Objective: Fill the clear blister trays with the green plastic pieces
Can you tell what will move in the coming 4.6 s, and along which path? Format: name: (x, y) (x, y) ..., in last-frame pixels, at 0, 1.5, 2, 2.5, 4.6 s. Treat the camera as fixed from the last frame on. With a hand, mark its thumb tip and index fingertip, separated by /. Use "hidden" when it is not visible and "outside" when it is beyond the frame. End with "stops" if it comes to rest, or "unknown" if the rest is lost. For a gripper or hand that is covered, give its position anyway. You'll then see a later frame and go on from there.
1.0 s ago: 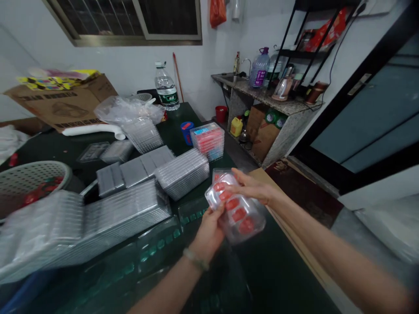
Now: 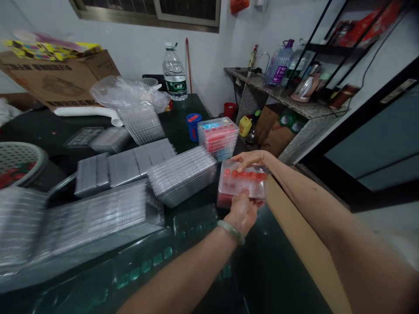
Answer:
stack of clear trays with red pieces: (243, 181) (243, 187) (238, 180) (237, 172) (229, 180)
stack of clear trays with red pieces: (228, 199) (245, 201) (239, 191) (237, 183) (232, 189)
left hand: (251, 185)/(251, 181) (258, 184)/(247, 168) unknown
right hand: (239, 166)/(232, 162) (246, 195)/(247, 201) (242, 183)/(244, 193) (235, 174)/(242, 186) unknown

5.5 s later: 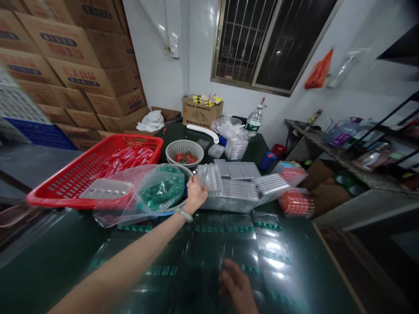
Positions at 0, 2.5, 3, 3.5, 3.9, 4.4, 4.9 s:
stack of empty clear trays: (210, 179) (245, 186) (245, 188) (248, 186) stops
left hand: (206, 187)/(203, 176) (215, 168)/(212, 166) (214, 164)/(212, 162) (229, 167)/(228, 163) (141, 247)/(143, 232) outside outside
right hand: (224, 268)/(224, 259) (254, 193)/(257, 196) (257, 195)/(258, 196) (292, 279)/(293, 276) outside outside outside

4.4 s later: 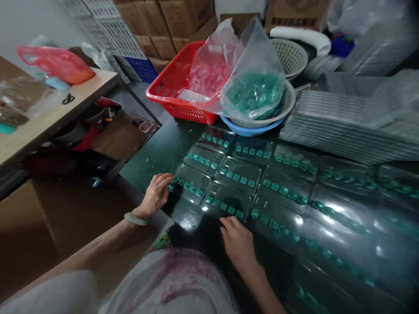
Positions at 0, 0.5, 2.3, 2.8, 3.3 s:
clear tray with green pieces: (225, 205) (219, 218) (202, 249) (200, 246) (199, 244)
clear tray with green pieces: (189, 186) (189, 189) (174, 204) (184, 196) (183, 192)
left hand: (168, 188)/(176, 179) (173, 201)/(179, 199) (193, 259)/(203, 242) (197, 257)/(204, 247) (192, 259)/(199, 242)
right hand: (225, 227)/(219, 220) (221, 239)/(216, 237) (173, 195)/(174, 197) (164, 205)/(167, 203) (164, 190)/(166, 190)

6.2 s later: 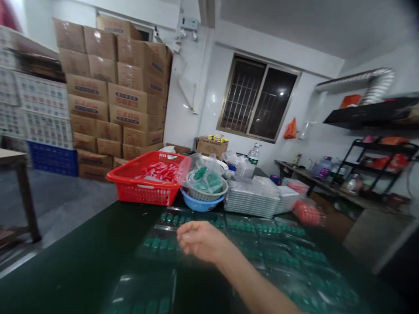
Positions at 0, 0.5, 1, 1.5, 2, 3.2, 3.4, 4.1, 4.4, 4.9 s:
clear tray with green pieces: hidden hidden hidden (148, 283) (156, 308) (142, 295) (158, 283) outside (131, 302) (200, 261)
clear tray with green pieces: (143, 298) (143, 298) (143, 298) (143, 298) (160, 312) (144, 301) (160, 287) outside (129, 306) (200, 264)
clear tray with green pieces: (160, 245) (160, 245) (160, 245) (160, 245) (160, 245) (160, 245) (161, 293) outside (128, 312) (199, 266)
right hand: (185, 239)/(182, 232) (262, 160)/(259, 164) (232, 152)/(231, 148) (230, 237)/(226, 231) (178, 310)/(179, 307) outside (191, 305)/(189, 296) outside (217, 269)/(213, 269) (233, 281)/(227, 272)

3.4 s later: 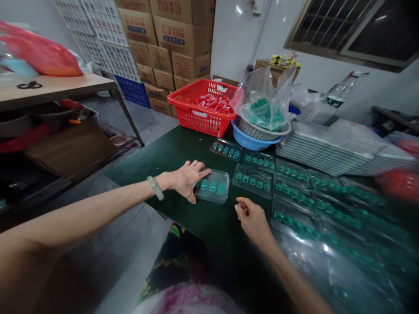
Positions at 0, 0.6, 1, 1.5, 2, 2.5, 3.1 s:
clear tray with green pieces: (211, 185) (195, 204) (194, 189) (246, 182) (242, 186) (229, 191) (187, 186)
clear tray with green pieces: (211, 188) (196, 208) (197, 192) (252, 187) (247, 188) (232, 191) (188, 186)
clear tray with green pieces: (211, 191) (193, 208) (192, 193) (240, 185) (238, 191) (225, 197) (186, 194)
clear tray with green pieces: (252, 181) (252, 181) (252, 181) (252, 181) (239, 193) (226, 198) (187, 194)
left hand: (196, 202)/(215, 172) (177, 228)/(198, 191) (182, 209)/(199, 178) (230, 197)/(250, 173) (228, 198)/(255, 182) (213, 204)/(235, 180) (172, 205)/(194, 175)
right hand: (236, 205)/(234, 200) (216, 207)/(210, 206) (259, 193)/(254, 191) (277, 205)/(271, 197) (262, 189)/(259, 184) (240, 198)/(247, 184) (220, 164)/(219, 160)

